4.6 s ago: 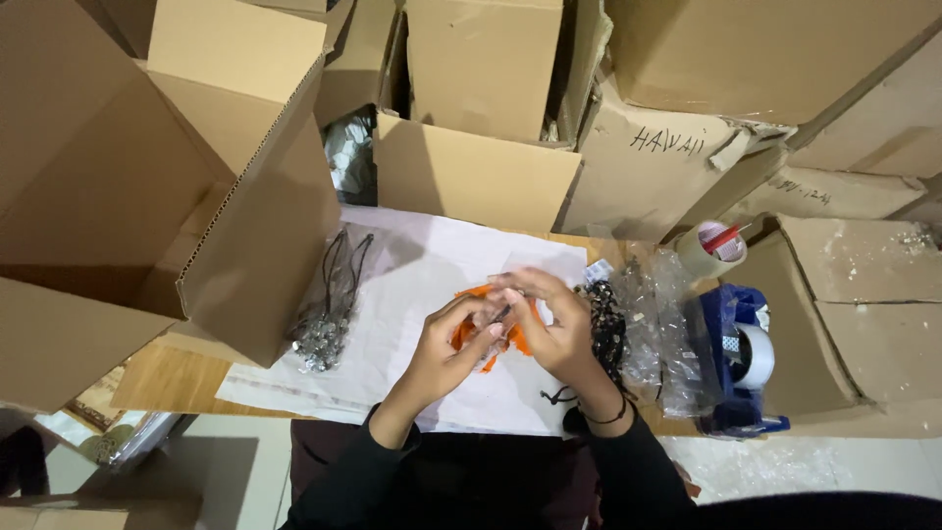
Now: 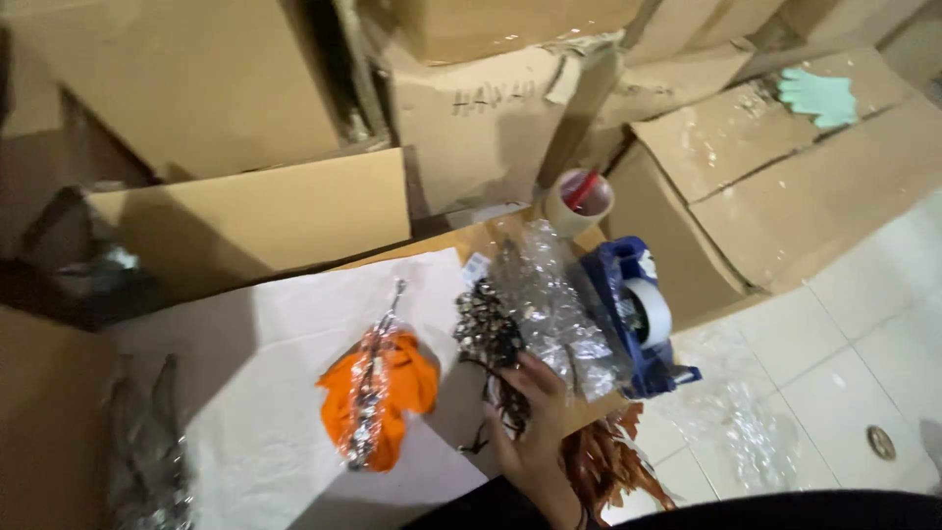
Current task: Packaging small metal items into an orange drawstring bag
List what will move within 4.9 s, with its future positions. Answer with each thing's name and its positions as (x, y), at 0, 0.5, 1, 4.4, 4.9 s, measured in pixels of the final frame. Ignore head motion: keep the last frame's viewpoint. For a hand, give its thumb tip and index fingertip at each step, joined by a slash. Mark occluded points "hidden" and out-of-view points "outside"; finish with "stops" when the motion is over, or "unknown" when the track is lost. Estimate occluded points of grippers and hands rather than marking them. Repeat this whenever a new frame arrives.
right hand: (491, 403)/(509, 372) (662, 379)/(673, 376) (639, 363)/(632, 372) (670, 401)/(667, 413) (667, 396)/(658, 390)

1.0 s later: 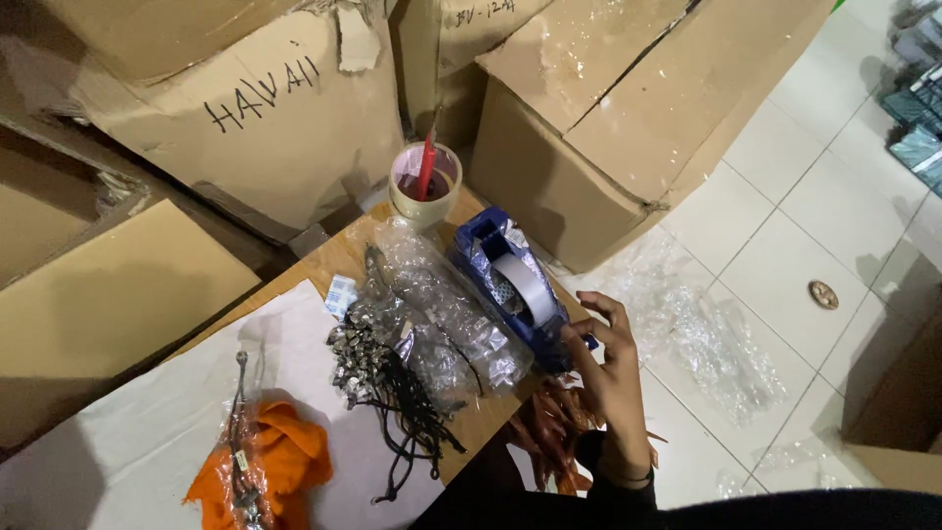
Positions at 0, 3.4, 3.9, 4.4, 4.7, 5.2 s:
small piece of clear tape: hidden hidden hidden hidden (593, 348) (614, 361)
right hand: (567, 331)/(562, 341) (609, 361)/(607, 374) (605, 356)/(597, 349) (602, 351)/(594, 331) (596, 351)/(587, 326) (621, 366)/(618, 364)

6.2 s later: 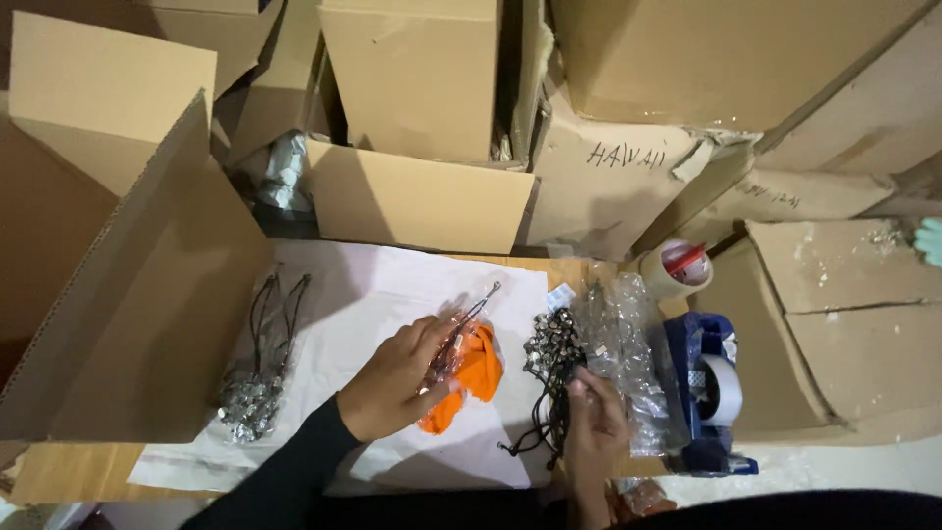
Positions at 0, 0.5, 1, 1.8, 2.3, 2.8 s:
corded metal jewelry in clear plastic sleeve: (453, 342) (453, 342) (439, 352) (453, 358) stops
small piece of clear tape: (577, 377) (533, 355) (532, 354) (476, 343) (466, 343) (463, 341)
left hand: (455, 380)/(460, 316) (480, 288)/(485, 269) (475, 287)/(468, 270) (443, 319)/(459, 293) stops
right hand: (578, 388)/(582, 373) (532, 369)/(533, 353) (529, 363)/(530, 347) (477, 357)/(489, 329) (473, 352)/(488, 325) (466, 348)/(482, 337)

